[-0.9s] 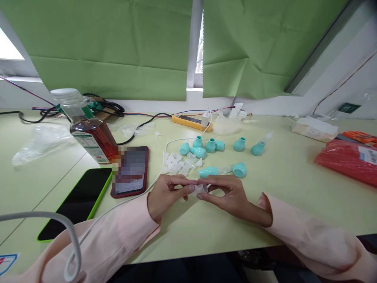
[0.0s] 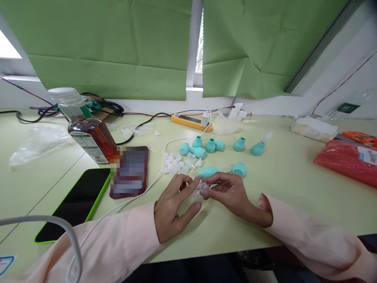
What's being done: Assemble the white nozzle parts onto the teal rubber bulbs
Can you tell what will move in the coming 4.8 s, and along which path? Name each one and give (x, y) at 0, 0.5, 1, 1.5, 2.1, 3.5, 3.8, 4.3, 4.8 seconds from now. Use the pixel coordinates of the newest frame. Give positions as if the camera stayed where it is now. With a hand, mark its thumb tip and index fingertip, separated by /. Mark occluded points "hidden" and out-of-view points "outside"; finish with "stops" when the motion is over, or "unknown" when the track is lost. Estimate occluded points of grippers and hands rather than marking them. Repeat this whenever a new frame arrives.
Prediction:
teal rubber bulb: (209, 172) (209, 172) (209, 172) (209, 172) (209, 172) (209, 180) (208, 182) (206, 184) (205, 186)
clear plastic nozzle connector: (202, 188) (203, 188) (200, 187) (197, 199) (191, 190) (186, 186) (185, 184) (184, 185) (185, 189)
left hand: (198, 201)/(206, 178) (197, 201)/(206, 182) (197, 195)/(203, 181) (202, 201)/(202, 208) (197, 190)/(198, 193) (197, 191)/(190, 183) (193, 187)/(181, 183) (196, 193)/(180, 189) (195, 195)/(185, 195)
right hand: (202, 198)/(204, 186) (201, 200)/(203, 186) (201, 196)/(203, 185) (200, 206)/(197, 196) (211, 184)/(204, 166) (216, 194)/(206, 168) (215, 196)/(207, 172) (209, 200)/(200, 175) (209, 194)/(202, 190)

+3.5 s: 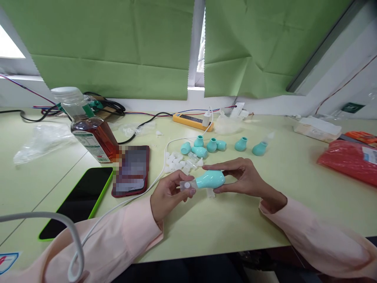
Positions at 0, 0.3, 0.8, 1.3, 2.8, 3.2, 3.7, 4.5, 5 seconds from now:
teal rubber bulb: (211, 179) (210, 182) (207, 184) (207, 186) (205, 188) (197, 187) (176, 203) (180, 196) (180, 197)
clear plastic nozzle connector: (187, 186) (186, 183) (186, 184) (187, 189) (184, 185) (183, 174) (187, 180) (194, 191) (194, 194)
white nozzle tip: hidden hidden hidden hidden hidden hidden (200, 163) (205, 187) (205, 191)
left hand: (198, 191)/(192, 183) (195, 186)/(182, 183) (197, 193)/(182, 188) (197, 194)/(186, 195) (194, 185)/(180, 186) (188, 177)/(185, 172) (193, 185)/(187, 178) (200, 199)/(201, 191) (200, 202)/(202, 196)
right hand: (218, 194)/(208, 168) (217, 196)/(209, 171) (210, 199)/(201, 175) (210, 194)/(204, 190) (205, 203)/(207, 193) (205, 195)/(199, 177) (202, 167)/(200, 159) (212, 194)/(203, 185) (211, 198)/(208, 194)

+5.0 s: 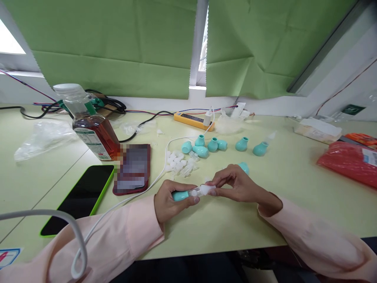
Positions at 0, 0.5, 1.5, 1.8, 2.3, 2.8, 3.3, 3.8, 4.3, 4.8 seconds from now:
teal rubber bulb: (181, 196) (182, 202) (182, 205) (182, 200) (256, 152) (254, 154) stops
clear plastic nozzle connector: (195, 193) (195, 199) (195, 198) (195, 193) (264, 140) (262, 147) stops
white nozzle tip: (207, 189) (207, 196) (206, 193) (205, 189) (267, 133) (267, 136) (266, 141) stops
clear plastic nozzle connector: (209, 184) (209, 184) (209, 184) (209, 184) (209, 184) (209, 184) (207, 182) (205, 179) (203, 177) (201, 184)
left hand: (202, 200)/(203, 194) (201, 206)/(204, 199) (199, 203)/(202, 191) (199, 199)/(201, 187) (194, 191)/(200, 179) (180, 173)/(184, 171) (178, 183)/(170, 178) (174, 177)/(172, 179) (174, 179)/(179, 178) (188, 180)/(193, 177)
right hand: (212, 197)/(210, 193) (214, 206)/(205, 197) (212, 203)/(201, 193) (210, 198)/(201, 190) (267, 127)/(267, 132) (262, 132)/(269, 135) (198, 178)/(188, 161) (197, 177)/(192, 174) (203, 179)/(198, 168) (199, 177)/(193, 177)

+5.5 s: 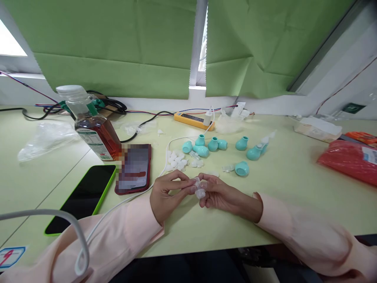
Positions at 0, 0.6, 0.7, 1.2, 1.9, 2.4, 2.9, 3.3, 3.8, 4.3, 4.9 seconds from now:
teal rubber bulb: (242, 168) (242, 168) (242, 168) (242, 168) (242, 168) (247, 162) (208, 178) (204, 183) (196, 188) (196, 190) (195, 194)
clear plastic nozzle connector: (200, 189) (201, 187) (200, 186) (197, 185) (187, 183) (188, 179) (187, 180) (187, 184) (181, 186) (181, 188) (178, 175)
left hand: (195, 188)/(200, 182) (194, 192)/(203, 181) (193, 193)/(204, 181) (194, 179)/(198, 178) (196, 184)/(192, 174) (196, 184)/(194, 174) (197, 186)/(187, 175) (183, 175)/(182, 192) (176, 172)/(174, 192) (177, 175)/(175, 192) (179, 180)/(176, 195)
right hand: (201, 184)/(200, 182) (201, 181)/(204, 181) (201, 180)/(205, 181) (200, 189)/(198, 177) (209, 185)/(203, 165) (248, 168)/(243, 163) (216, 195)/(205, 174) (213, 197)/(200, 174) (206, 199)/(198, 178) (203, 197)/(190, 183) (199, 180)/(202, 204)

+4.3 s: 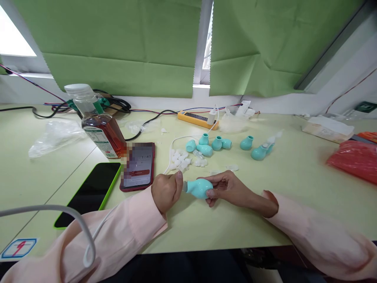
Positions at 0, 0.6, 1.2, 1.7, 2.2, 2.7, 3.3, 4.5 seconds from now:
teal rubber bulb: (200, 189) (199, 193) (189, 179) (171, 186) (167, 182) (183, 189) (184, 193) (185, 203)
clear plastic nozzle connector: (184, 186) (182, 173) (179, 161) (178, 164) (173, 160) (197, 186) (198, 191) (199, 196)
white nozzle tip: hidden hidden hidden hidden (186, 163) (210, 185) (210, 191) (211, 193)
left hand: (181, 173)/(179, 191) (183, 178)/(180, 193) (186, 163)/(191, 159) (180, 168)/(171, 170) (178, 165)/(170, 166) (203, 194)/(202, 192) (205, 199)/(203, 201) (200, 201)/(204, 192)
right hand: (207, 196)/(194, 182) (203, 179)/(206, 203) (218, 175)/(214, 155) (205, 162)/(201, 153) (191, 163)/(185, 162) (213, 194)/(206, 186) (216, 198)/(202, 190) (213, 204)/(204, 190)

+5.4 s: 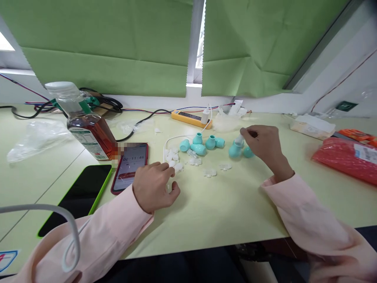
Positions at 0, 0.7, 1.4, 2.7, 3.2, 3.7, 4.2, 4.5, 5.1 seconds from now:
clear plastic nozzle connector: (178, 167) (178, 167) (183, 170) (189, 190) (195, 188) (194, 190) (195, 189) (196, 189) (193, 192)
left hand: (173, 181)/(173, 178) (170, 181)/(175, 179) (179, 175)/(180, 170) (195, 197)/(191, 187) stops
right hand: (244, 131)/(245, 140) (191, 173)/(186, 165) (191, 173)/(189, 171) (199, 194)/(189, 192) (197, 198)/(191, 183) (196, 198)/(192, 187) (198, 200)/(193, 184) (200, 203)/(193, 185) (196, 202)/(192, 190)

